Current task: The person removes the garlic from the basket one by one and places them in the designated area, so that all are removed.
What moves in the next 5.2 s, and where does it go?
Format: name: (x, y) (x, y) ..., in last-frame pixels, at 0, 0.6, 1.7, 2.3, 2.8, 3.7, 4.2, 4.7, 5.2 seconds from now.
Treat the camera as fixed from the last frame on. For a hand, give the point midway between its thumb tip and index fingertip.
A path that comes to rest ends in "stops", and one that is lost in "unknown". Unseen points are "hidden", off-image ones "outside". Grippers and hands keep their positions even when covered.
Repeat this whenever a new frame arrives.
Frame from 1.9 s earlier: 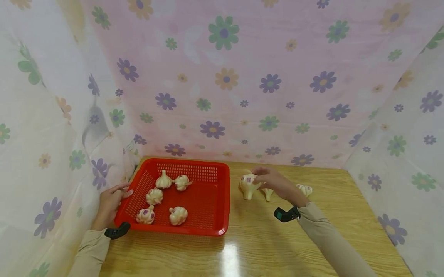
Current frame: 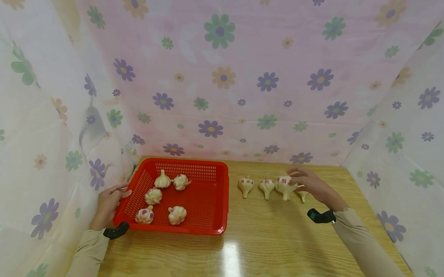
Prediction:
white garlic bulb with purple marks: (286, 185) (296, 187) (312, 187) (321, 189) (325, 192) (322, 191) stops
right hand: (292, 177) (302, 179) (318, 179) (325, 182) (327, 187) (326, 186) (328, 186) (333, 180) (315, 169)

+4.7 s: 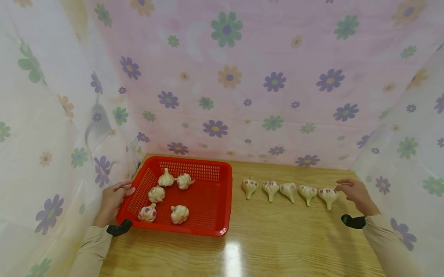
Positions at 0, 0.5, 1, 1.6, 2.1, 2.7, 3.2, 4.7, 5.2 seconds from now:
right hand: (340, 185) (322, 173) (298, 169) (271, 169) (253, 171) (234, 175) (220, 180) (185, 200) (179, 209)

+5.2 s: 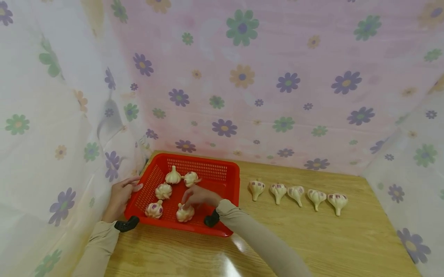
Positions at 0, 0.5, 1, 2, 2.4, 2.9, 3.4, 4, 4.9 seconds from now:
white garlic bulb with purple marks: (185, 213) (183, 215) (182, 216) (187, 213) (194, 208) (203, 205) (212, 203) (222, 201) (234, 200)
right hand: (186, 207) (183, 212) (180, 213) (184, 210) (191, 205) (200, 201) (210, 199) (220, 197) (232, 196)

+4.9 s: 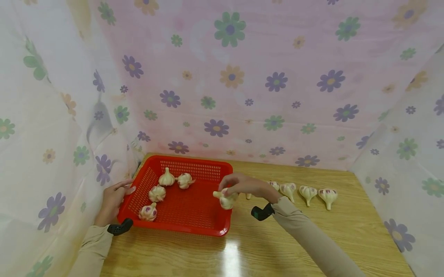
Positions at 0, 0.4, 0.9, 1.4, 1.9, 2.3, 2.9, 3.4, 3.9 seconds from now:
white garlic bulb with purple marks: (227, 199) (235, 198) (244, 196) (257, 197) (269, 199) (277, 199) (288, 199) (296, 200) (305, 201)
right hand: (226, 194) (233, 192) (243, 191) (256, 192) (268, 193) (277, 193) (287, 193) (296, 193) (305, 192)

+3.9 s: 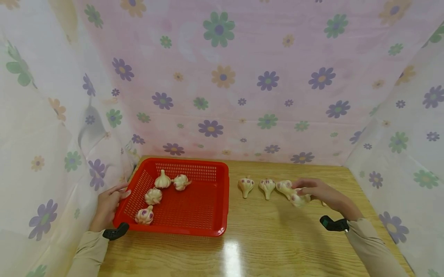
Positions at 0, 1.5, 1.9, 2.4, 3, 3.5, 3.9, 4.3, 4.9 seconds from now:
white garlic bulb with purple marks: (300, 198) (328, 200) (333, 200) (334, 202) (336, 213) (336, 221) (336, 224) stops
right hand: (299, 190) (328, 190) (334, 189) (335, 193) (336, 203) (337, 211) (336, 214) (335, 215) (330, 207)

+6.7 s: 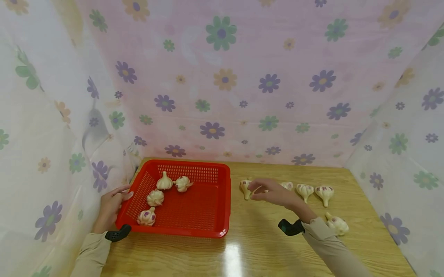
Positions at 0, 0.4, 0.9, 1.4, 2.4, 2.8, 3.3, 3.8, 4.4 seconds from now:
right hand: (254, 195) (238, 195) (218, 196) (201, 199) (180, 203) (166, 205) (152, 211) (150, 216) (143, 215)

